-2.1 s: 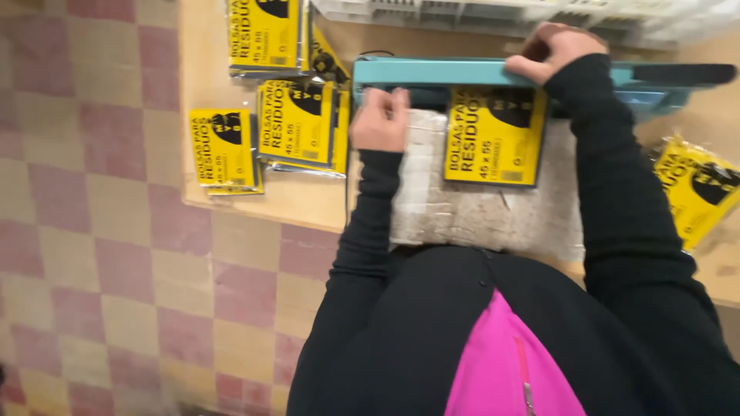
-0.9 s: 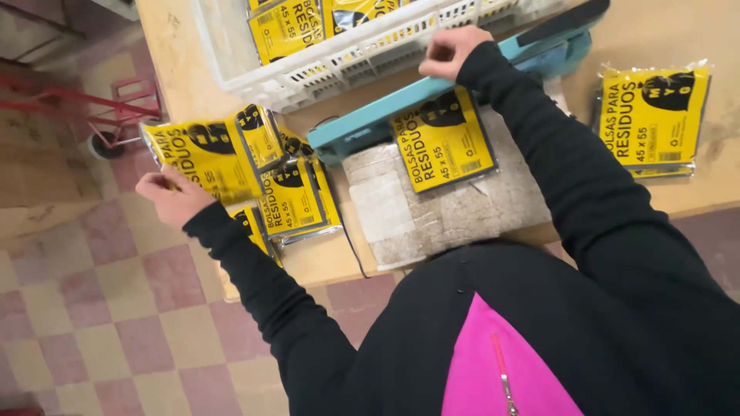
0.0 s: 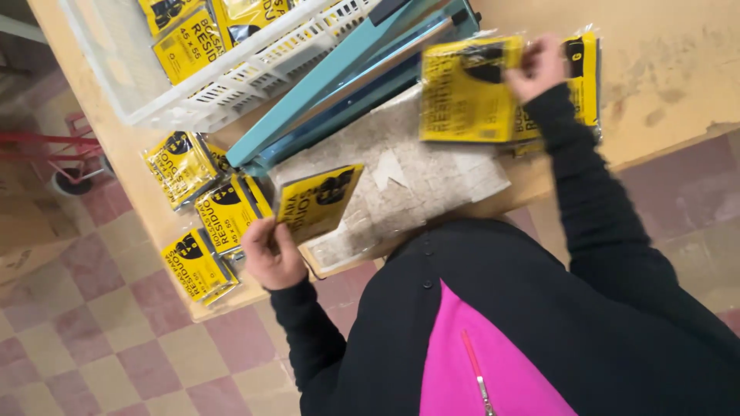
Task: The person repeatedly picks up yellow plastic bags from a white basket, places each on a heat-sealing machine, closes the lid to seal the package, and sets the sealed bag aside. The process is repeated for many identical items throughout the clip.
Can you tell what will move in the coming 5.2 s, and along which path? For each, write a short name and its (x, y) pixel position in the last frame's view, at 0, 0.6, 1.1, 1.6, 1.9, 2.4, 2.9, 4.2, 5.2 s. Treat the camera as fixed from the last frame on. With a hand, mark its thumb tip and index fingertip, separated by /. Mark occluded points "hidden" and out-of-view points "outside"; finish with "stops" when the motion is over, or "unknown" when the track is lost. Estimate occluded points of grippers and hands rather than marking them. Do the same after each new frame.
teal heat sealer lid: (341, 67) (341, 67) (341, 67) (341, 67) (359, 55) (363, 77) (358, 70) (381, 54) (381, 54)
yellow pack of trash bags: (471, 90) (561, 65) (561, 65) (561, 65) (561, 65) (561, 65) (561, 65) (561, 65) hidden
yellow pack of trash bags: (318, 202) (393, 177) (379, 131) (377, 124) (380, 125) (381, 134) (381, 134) (396, 124) (602, 58)
yellow pack of trash bags: (182, 165) (182, 165) (182, 165) (182, 165) (182, 165) (182, 165) (208, 148) (172, 173) (421, 150)
left hand: (281, 224)/(268, 221) (353, 187)/(349, 180) (332, 124)/(328, 128) (335, 116)/(328, 126) (336, 118)/(331, 128) (291, 141)/(291, 158) (198, 161)/(183, 175) (155, 211)/(154, 211) (368, 148)/(367, 146)
right hand: (508, 69)/(529, 50) (425, 137)/(423, 132) (399, 67)/(401, 63) (377, 80)/(394, 80) (344, 58)/(359, 37) (366, 73)/(378, 50) (363, 80)/(376, 57) (419, 97)/(429, 66) (442, 92)/(437, 95)

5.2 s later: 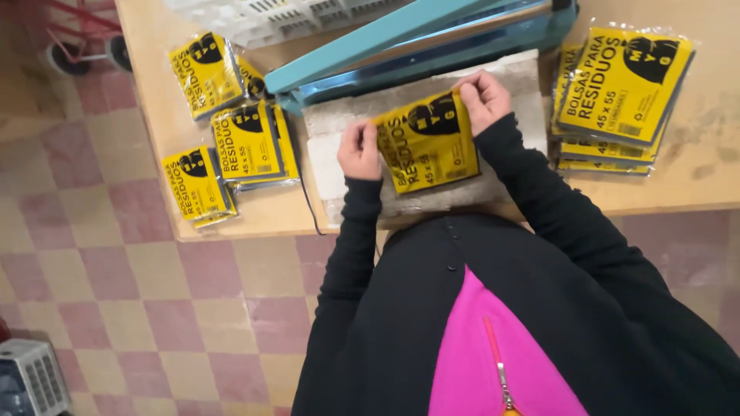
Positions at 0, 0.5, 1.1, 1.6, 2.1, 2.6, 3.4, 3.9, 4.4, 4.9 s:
teal heat sealer lid: (422, 23) (422, 23) (437, 29) (435, 53) (423, 51) (412, 42) (428, 33) stops
yellow pack of trash bags: (425, 141) (414, 110) (413, 112) (391, 111) (391, 111) (391, 111) (424, 109) (626, 85) (619, 54) (619, 54)
yellow pack of trash bags: (206, 73) (206, 73) (206, 73) (206, 73) (220, 92) (160, 71) (260, 171) (392, 172) (429, 141) (423, 111)
left hand: (370, 125)/(370, 123) (366, 85)/(357, 100) (367, 90)/(362, 98) (306, 93)/(305, 115) (201, 99)/(186, 106) (133, 85)/(122, 84) (224, 194)/(221, 192) (343, 182)/(342, 176) (377, 129)/(377, 129) (374, 93)/(363, 97)
right hand: (461, 87)/(456, 88) (451, 47)/(467, 46) (399, 25)/(422, 6) (426, 47)/(446, 28) (412, 52)/(431, 32) (392, 37)/(410, 18) (457, 90)/(476, 65) (650, 82)/(689, 57) (471, 94)/(467, 95) (456, 48)/(469, 46)

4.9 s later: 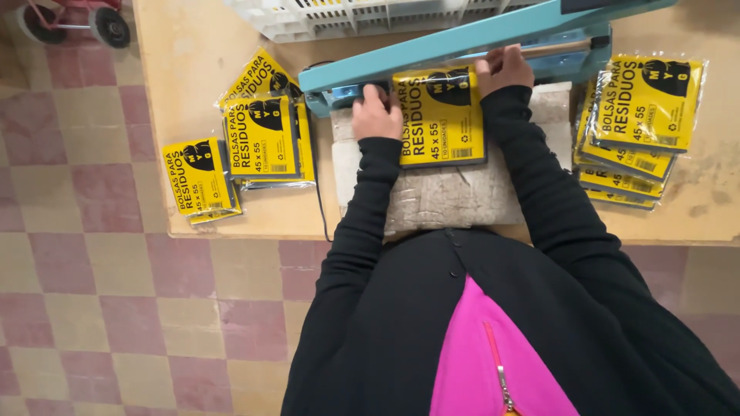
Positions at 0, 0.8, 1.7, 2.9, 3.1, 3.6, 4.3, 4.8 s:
teal heat sealer lid: (476, 35) (470, 61) (461, 56) (478, 4) (478, 4) (478, 4) (478, 4) (457, 59)
yellow pack of trash bags: (439, 118) (443, 124) (431, 124) (542, 85) (613, 82) (628, 123) stops
yellow pack of trash bags: (260, 136) (260, 136) (247, 144) (387, 161) (433, 147) (440, 136) (432, 112) (428, 124)
left hand: (393, 94)/(381, 97) (393, 99)/(387, 106) (207, 127)/(203, 129) (312, 166)/(308, 161) (361, 147)/(356, 139) (383, 115)/(383, 117) (385, 84)/(377, 87) (381, 96)/(373, 103)
right hand: (481, 59)/(494, 59) (454, 56)/(476, 36) (431, 53)/(452, 36) (579, 69)/(602, 59) (627, 68)/(659, 51) (476, 93)/(472, 93) (473, 59)/(482, 61) (433, 47)/(457, 32)

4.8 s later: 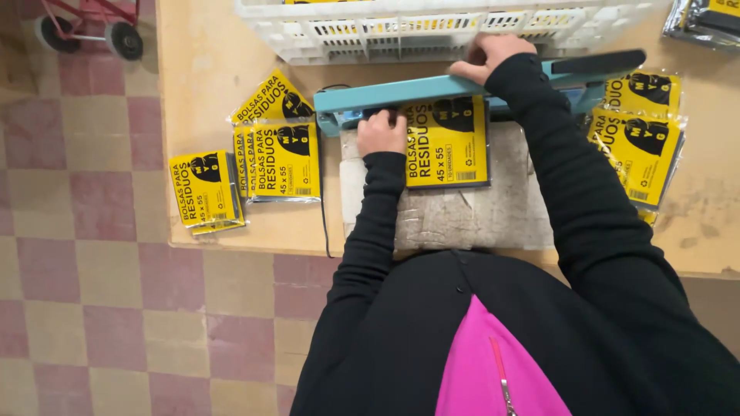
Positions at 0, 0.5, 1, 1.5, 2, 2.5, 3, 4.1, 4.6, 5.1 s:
teal heat sealer lid: (476, 81) (470, 92) (481, 90) (500, 51) (500, 51) (500, 51) (500, 51) (467, 76) (471, 78) (475, 72)
yellow pack of trash bags: (446, 141) (451, 143) (451, 143) (451, 143) (492, 122) (649, 123) stops
yellow pack of trash bags: (286, 161) (286, 161) (277, 160) (279, 170) (447, 186) (492, 148) (462, 123) (444, 124) (444, 115) (456, 125)
left hand: (400, 114)/(391, 120) (271, 151)/(255, 154) (248, 146)/(242, 149) (233, 175)/(229, 174) (330, 192)/(325, 186) (413, 136)/(414, 131) (404, 98)/(389, 105) (406, 106)/(395, 115) (420, 125)/(402, 126) (424, 124)/(398, 107)
right hand: (453, 70)/(475, 57) (458, 87)/(478, 74) (452, 81)/(475, 62) (490, 77)/(495, 78) (529, 113)/(554, 94) (522, 128)/(521, 107) (485, 75)/(491, 77) (449, 74)/(465, 59) stops

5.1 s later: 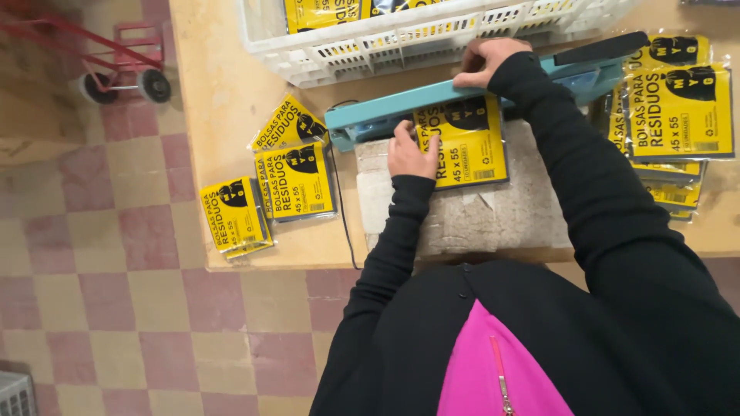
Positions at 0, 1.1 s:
teal heat sealer lid: (483, 82) (525, 68)
yellow pack of trash bags: (461, 142) (625, 220)
left hand: (435, 137)/(408, 123) (593, 212)/(597, 206)
right hand: (454, 86)/(468, 67) (625, 208)/(634, 196)

